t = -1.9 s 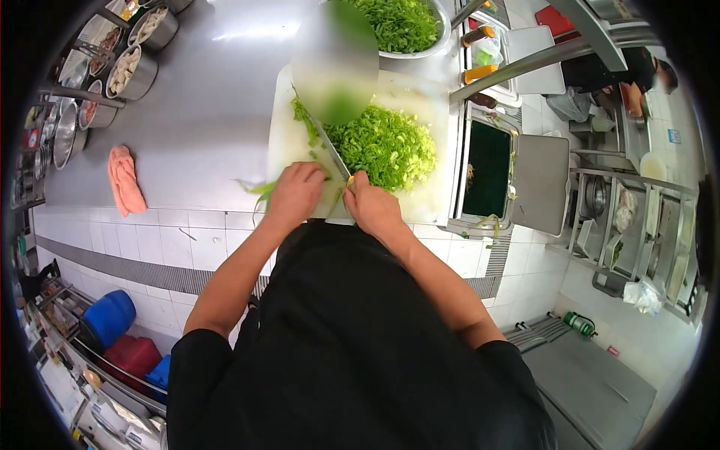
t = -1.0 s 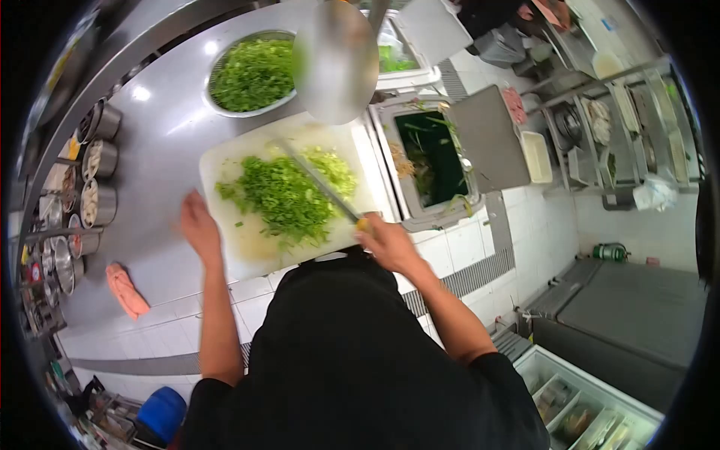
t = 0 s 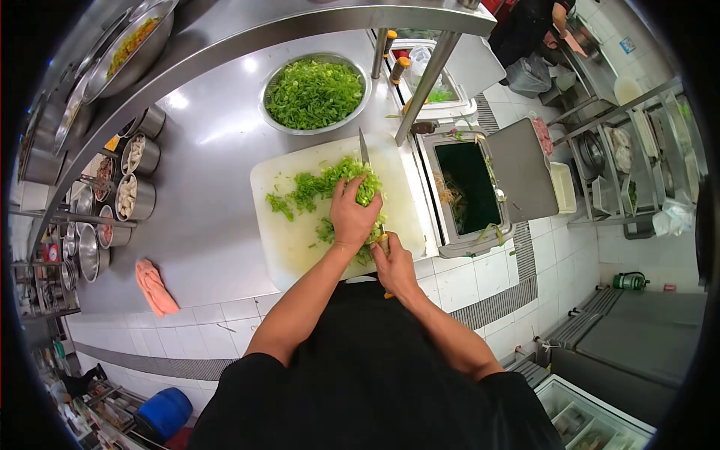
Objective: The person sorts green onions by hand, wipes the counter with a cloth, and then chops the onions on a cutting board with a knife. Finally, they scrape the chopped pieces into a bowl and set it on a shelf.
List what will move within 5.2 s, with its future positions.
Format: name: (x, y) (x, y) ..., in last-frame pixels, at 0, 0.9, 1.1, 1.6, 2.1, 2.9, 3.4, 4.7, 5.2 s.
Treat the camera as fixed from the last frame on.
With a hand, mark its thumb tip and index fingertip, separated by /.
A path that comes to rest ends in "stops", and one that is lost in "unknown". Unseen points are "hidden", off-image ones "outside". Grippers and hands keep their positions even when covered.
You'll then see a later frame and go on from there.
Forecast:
chef's knife with yellow handle: (372, 197) (358, 76) (370, 98) (391, 185) (372, 187) (373, 202) (392, 241) (393, 253) (342, 238)
pile of chopped green onions: (347, 193) (339, 192) (339, 192) (340, 202) (339, 208) (340, 226) (342, 232) (330, 232) (336, 212)
left hand: (374, 193)/(360, 176) (306, 67)/(298, 67) (281, 68)/(275, 71) (310, 176)/(303, 164) (325, 110)/(323, 111) (341, 213)/(329, 189) (323, 198)/(314, 179) (325, 245)/(294, 212) (346, 219)/(332, 201)
right hand: (374, 244)/(381, 238) (352, 88)/(363, 85) (373, 118)/(382, 118) (408, 213)/(414, 201) (394, 226)/(399, 212) (406, 234)/(412, 216) (425, 278)/(431, 254) (395, 285)/(393, 281) (341, 272)/(340, 268)

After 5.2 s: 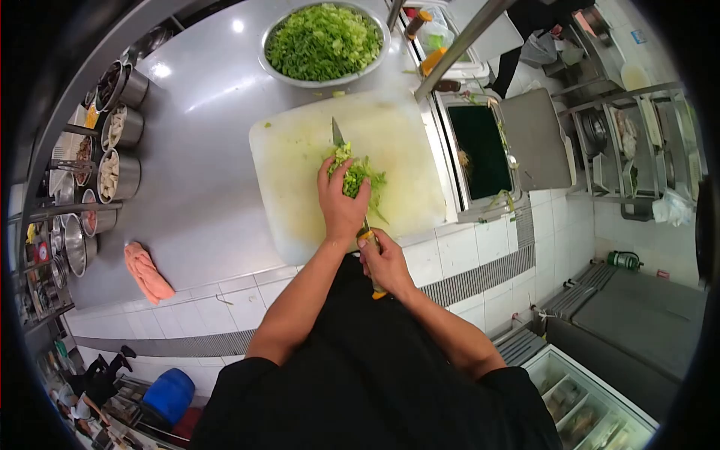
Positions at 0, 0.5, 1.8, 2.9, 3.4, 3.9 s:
chef's knife with yellow handle: (358, 202) (367, 42) (431, 205) (449, 146) (424, 164) (408, 166)
pile of chopped green onions: (352, 174) (321, 31) hidden hidden hidden hidden
left hand: (366, 182)/(349, 162) (326, 1)/outside (354, 193)/(353, 176) outside (301, 111)/(279, 88) (305, 89)/(280, 82)
right hand: (360, 242)/(358, 237) (355, 99)/(356, 104) (435, 241)/(430, 240) (415, 203)/(419, 188) (420, 197)/(421, 176) (477, 220)/(483, 205)

